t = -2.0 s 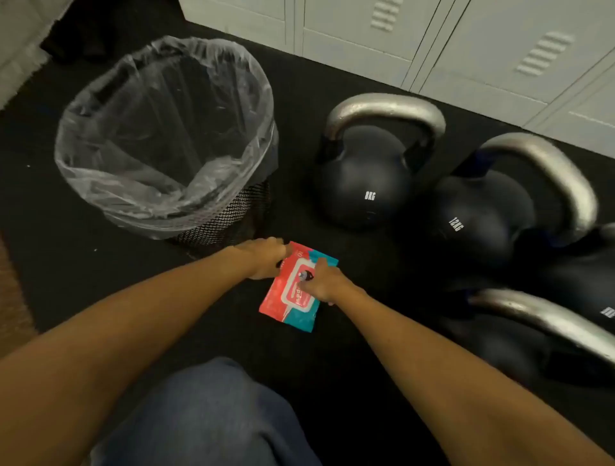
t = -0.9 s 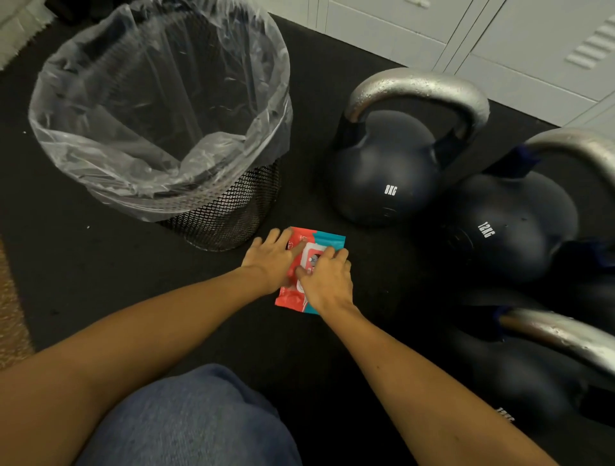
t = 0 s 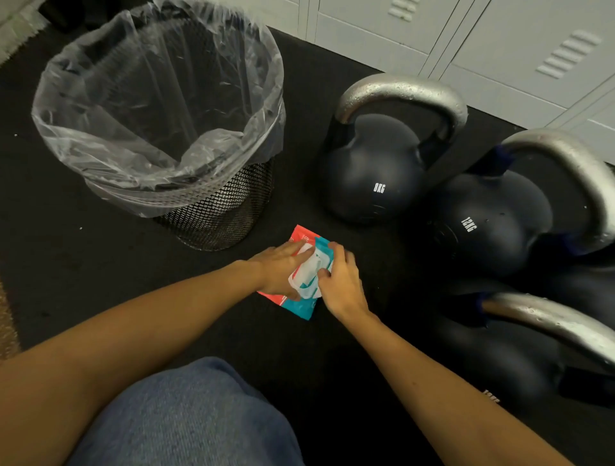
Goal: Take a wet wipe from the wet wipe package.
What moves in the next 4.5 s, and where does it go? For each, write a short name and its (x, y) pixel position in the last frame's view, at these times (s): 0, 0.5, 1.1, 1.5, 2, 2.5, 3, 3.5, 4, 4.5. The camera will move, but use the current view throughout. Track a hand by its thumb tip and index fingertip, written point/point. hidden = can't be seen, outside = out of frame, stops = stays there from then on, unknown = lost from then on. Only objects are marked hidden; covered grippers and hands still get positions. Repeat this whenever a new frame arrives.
white wet wipe: hidden hidden (312, 265) (317, 265) (334, 260) (375, 302) (328, 324) (330, 329) (379, 235) (449, 205)
left hand: (300, 296)/(313, 245) (295, 293)/(310, 243) (294, 293)/(311, 244) (293, 292)/(311, 244) (293, 293)/(310, 244) (300, 283)/(308, 246) (303, 271)/(311, 242) (293, 278)/(312, 253) (337, 222)/(372, 207) (452, 194)/(455, 180)
right hand: (319, 266)/(331, 239) (308, 264)/(313, 250) (316, 260)/(317, 255) (324, 255)/(323, 251) (346, 245)/(350, 246) (372, 267)/(380, 268) (312, 291)/(312, 262) (314, 299)/(313, 265) (364, 227)/(357, 190) (470, 184)/(476, 142)

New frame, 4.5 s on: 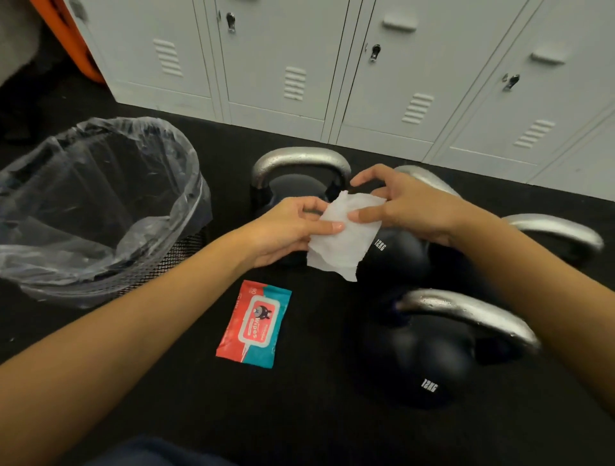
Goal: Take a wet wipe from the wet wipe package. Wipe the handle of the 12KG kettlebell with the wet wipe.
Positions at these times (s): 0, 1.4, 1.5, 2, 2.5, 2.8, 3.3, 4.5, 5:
white wet wipe: (343, 235) (509, 267) (524, 273) (539, 316) (547, 359) (526, 363) (519, 364) (530, 354) (532, 350)
left hand: (340, 228)/(343, 216) (506, 256)/(497, 235) (514, 269)/(516, 244) (429, 338)/(444, 278) (413, 323)/(423, 292) (412, 323)/(422, 293) (413, 322)/(424, 294) (415, 322)/(419, 287) (418, 323)/(416, 284)
right hand: (350, 218)/(349, 187) (538, 251)/(528, 239) (553, 259)/(541, 246) (560, 314)/(562, 320) (567, 355)/(538, 327) (537, 355)/(517, 334) (529, 345)/(504, 327) (539, 361)/(533, 336) (545, 344)/(523, 322)

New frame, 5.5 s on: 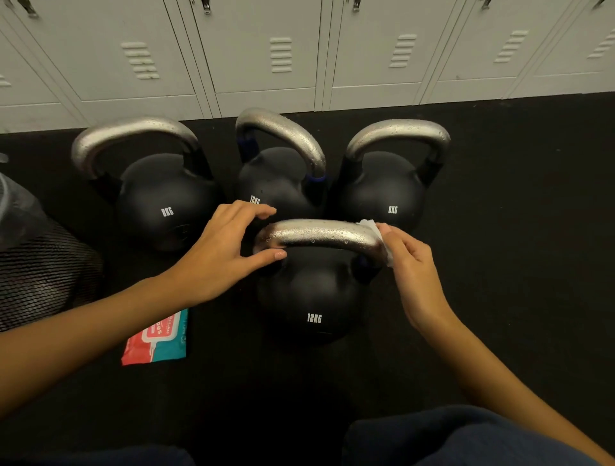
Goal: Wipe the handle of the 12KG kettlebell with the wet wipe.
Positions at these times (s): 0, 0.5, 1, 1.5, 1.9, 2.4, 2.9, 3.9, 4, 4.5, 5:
white wet wipe: (379, 239) (381, 244) (379, 246) (377, 254) (380, 255) (383, 263) (373, 277) (378, 246) (386, 256) (369, 241) (347, 224)
left hand: (287, 256)/(278, 210) (281, 254)/(278, 224) (281, 255)/(280, 227) (286, 254)/(282, 226) (282, 255)/(281, 226) (281, 256)/(281, 228) (282, 256)/(282, 226) (290, 254)/(287, 221) stops
right hand: (382, 228)/(360, 225) (386, 236)/(368, 226) (385, 239)/(368, 227) (379, 258)/(376, 230) (378, 265)/(385, 235) (381, 266)/(388, 239) (377, 279)/(386, 254) (385, 238)/(370, 224) (389, 245)/(377, 230) (380, 242)/(370, 224) (362, 219)/(345, 216)

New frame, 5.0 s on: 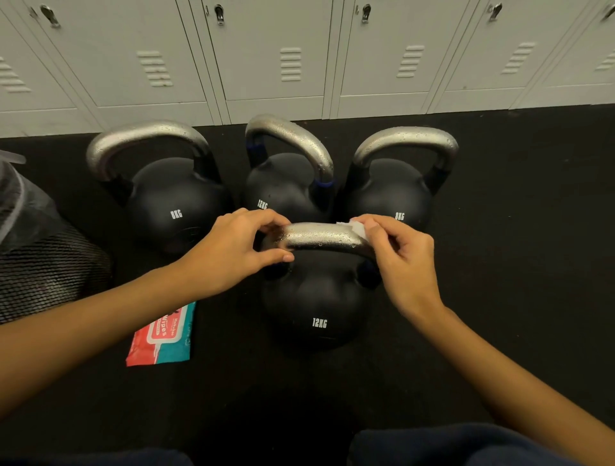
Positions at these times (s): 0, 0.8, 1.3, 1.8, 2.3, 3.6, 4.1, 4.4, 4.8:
white wet wipe: (355, 229) (374, 250) (360, 245) (351, 243) (375, 252) (356, 271) (355, 265) (391, 261) (374, 267)
left hand: (292, 258)/(297, 224) (293, 258)/(297, 224) (293, 258)/(295, 224) (292, 258)/(295, 225) (294, 257)/(295, 226) (313, 253)/(318, 203) (314, 254)/(316, 213) stops
right hand: (369, 224)/(352, 220) (384, 261)/(386, 235) (372, 259)/(370, 234) (361, 252)/(359, 227) (382, 255)/(385, 230) (382, 223)/(361, 265) (385, 244)/(364, 258) (400, 268)/(389, 246) (389, 279)/(381, 255)

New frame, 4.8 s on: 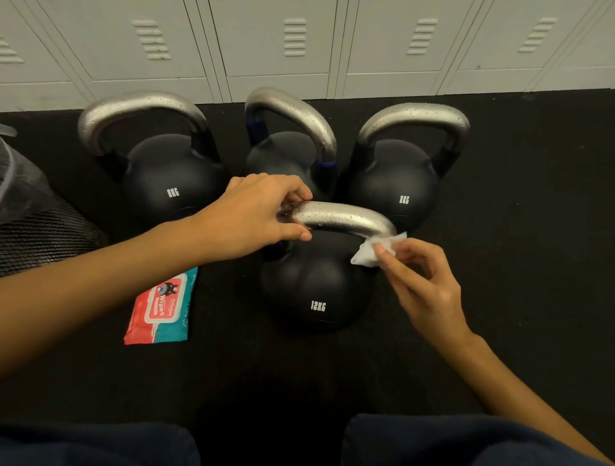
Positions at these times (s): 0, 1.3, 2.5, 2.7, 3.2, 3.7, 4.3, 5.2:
white wet wipe: (376, 250) (364, 266) (336, 223) (359, 184) (338, 195) (346, 243) (305, 203) (338, 244)
left hand: (315, 235)/(315, 196) (314, 233)/(315, 198) (311, 234)/(316, 199) (305, 237)/(314, 194) (285, 239)/(291, 187) (287, 239)/(290, 201) stops
right hand: (391, 262)/(383, 238) (381, 297)/(353, 268) (383, 243)/(350, 214) (379, 208)/(363, 191) (352, 201)/(346, 221) (357, 190)/(367, 224) (315, 190)/(325, 210) (341, 185)/(332, 201)

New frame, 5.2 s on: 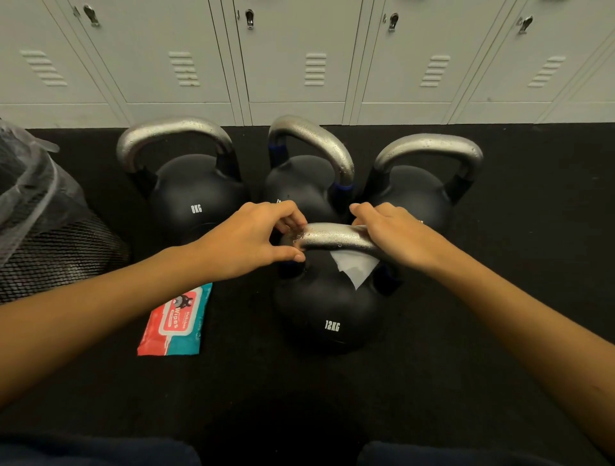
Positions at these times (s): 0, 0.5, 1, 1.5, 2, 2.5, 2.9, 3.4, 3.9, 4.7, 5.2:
white wet wipe: (355, 265) (368, 268) (369, 268) (356, 226) (350, 233) (357, 237) (353, 237) (329, 235) (323, 251) (286, 230) (292, 234)
left hand: (307, 257)/(311, 225) (306, 257)/(311, 227) (307, 257)/(311, 227) (306, 259)/(311, 227) (306, 258)/(311, 226) (306, 257)/(311, 226) (306, 257)/(310, 227) (304, 256)/(311, 224) (277, 267)/(279, 212) (287, 263)/(290, 231) (283, 262)/(289, 232)
right hand: (360, 209)/(350, 223) (368, 204)/(365, 253) (377, 206)/(364, 249) (375, 219)/(350, 226) (364, 243)/(355, 222) (366, 250)/(361, 227) (369, 255)/(359, 233) (344, 248)/(334, 226) (327, 214)/(333, 234) (300, 219)/(304, 231) (299, 227)/(283, 223)

